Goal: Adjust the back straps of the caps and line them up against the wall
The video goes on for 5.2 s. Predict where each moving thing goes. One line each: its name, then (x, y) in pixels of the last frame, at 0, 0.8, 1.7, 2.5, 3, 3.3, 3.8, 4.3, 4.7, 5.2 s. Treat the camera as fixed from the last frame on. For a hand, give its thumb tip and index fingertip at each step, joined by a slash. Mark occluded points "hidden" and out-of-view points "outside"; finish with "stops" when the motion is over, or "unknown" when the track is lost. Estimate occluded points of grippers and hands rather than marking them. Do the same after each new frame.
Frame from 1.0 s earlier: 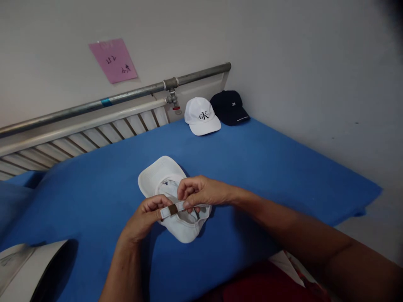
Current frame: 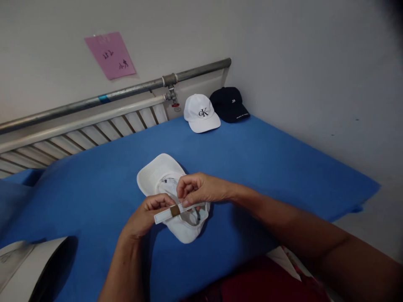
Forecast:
left hand: (174, 206)/(174, 209) (175, 206)/(174, 211) (168, 204)/(162, 213) (169, 207)/(161, 215) (169, 208)/(162, 215) (170, 213)/(163, 217) (167, 213)/(160, 217) (171, 223)/(173, 220) (167, 214)/(176, 203) (161, 198)/(167, 191)
right hand: (184, 207)/(180, 198) (181, 208)/(179, 201) (178, 215)/(171, 205) (182, 209)/(178, 207) (180, 214)/(177, 206) (179, 217)/(183, 213) (175, 216)/(182, 213) (183, 211)/(189, 207) (173, 203)/(164, 194) (173, 207)/(163, 206)

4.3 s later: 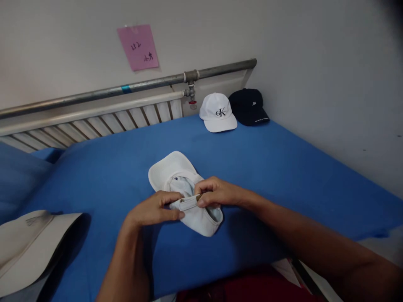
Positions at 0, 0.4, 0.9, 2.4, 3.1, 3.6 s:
white cap with navy pony logo: (184, 191) (183, 189) (181, 186) stops
left hand: (183, 214)/(185, 212) (180, 205)/(189, 196) (175, 189)/(182, 184) (182, 194)/(174, 191) stops
right hand: (198, 205)/(202, 202) (189, 195)/(180, 186) (187, 199)/(177, 197) (188, 196)/(193, 199) (188, 199)/(190, 194) (187, 197)/(189, 192)

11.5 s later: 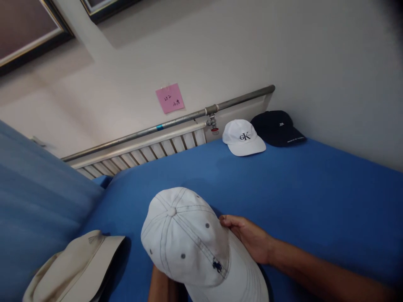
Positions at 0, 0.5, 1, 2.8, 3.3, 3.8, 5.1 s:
white cap with navy pony logo: (199, 247) (212, 219) (209, 224) (218, 215) (207, 239) (218, 225) (188, 202)
right hand: (222, 224)/(224, 225) (226, 207)/(223, 207) (231, 200)/(228, 199) (240, 183)/(236, 185) (221, 207)/(219, 211) (231, 188)/(230, 191) (224, 217)/(216, 210)

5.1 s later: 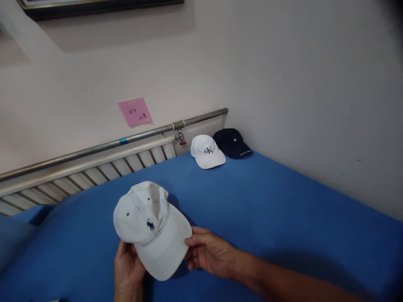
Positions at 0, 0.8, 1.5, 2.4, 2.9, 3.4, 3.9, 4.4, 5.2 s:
white cap with navy pony logo: (151, 228) (174, 165) (180, 162) stops
beige cap: outside outside outside outside outside outside outside outside (175, 238)
left hand: (130, 230)/(132, 219) (144, 217)/(151, 216) (154, 215)/(155, 216) (156, 214)/(158, 213) (147, 216)/(149, 214) (69, 274)/(75, 269) outside (41, 298)/(47, 295) (127, 249)/(122, 243)
right hand: (187, 242)/(180, 234) (186, 176)/(186, 173) (190, 172)/(193, 172) (197, 178)/(198, 171) (189, 208)/(186, 206) (181, 225)/(178, 226) (181, 224)/(178, 226) (181, 224)/(179, 225) (196, 212)/(189, 197)

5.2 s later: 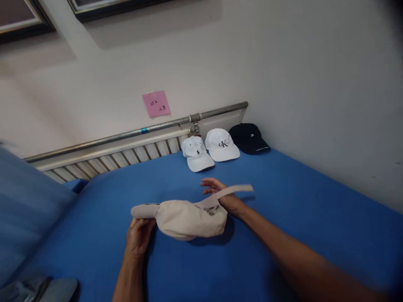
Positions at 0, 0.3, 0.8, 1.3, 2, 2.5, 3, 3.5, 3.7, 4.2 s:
beige cap: (186, 218) (183, 211) (177, 224) (182, 216) (187, 213) stops
left hand: (149, 216)/(145, 211) (155, 204)/(152, 199) (169, 217)/(172, 209) (172, 216)/(171, 217) (165, 212)/(165, 213) (170, 214)/(170, 215) (172, 218)/(172, 217) (173, 217)/(173, 216) (173, 217)/(174, 214) (170, 222)/(173, 215)
right hand: (208, 194)/(203, 182) (207, 209)/(200, 207) (205, 218)/(191, 224) (210, 204)/(206, 211) (188, 238)/(176, 244) (184, 212)/(186, 221) (182, 221)/(185, 228) stops

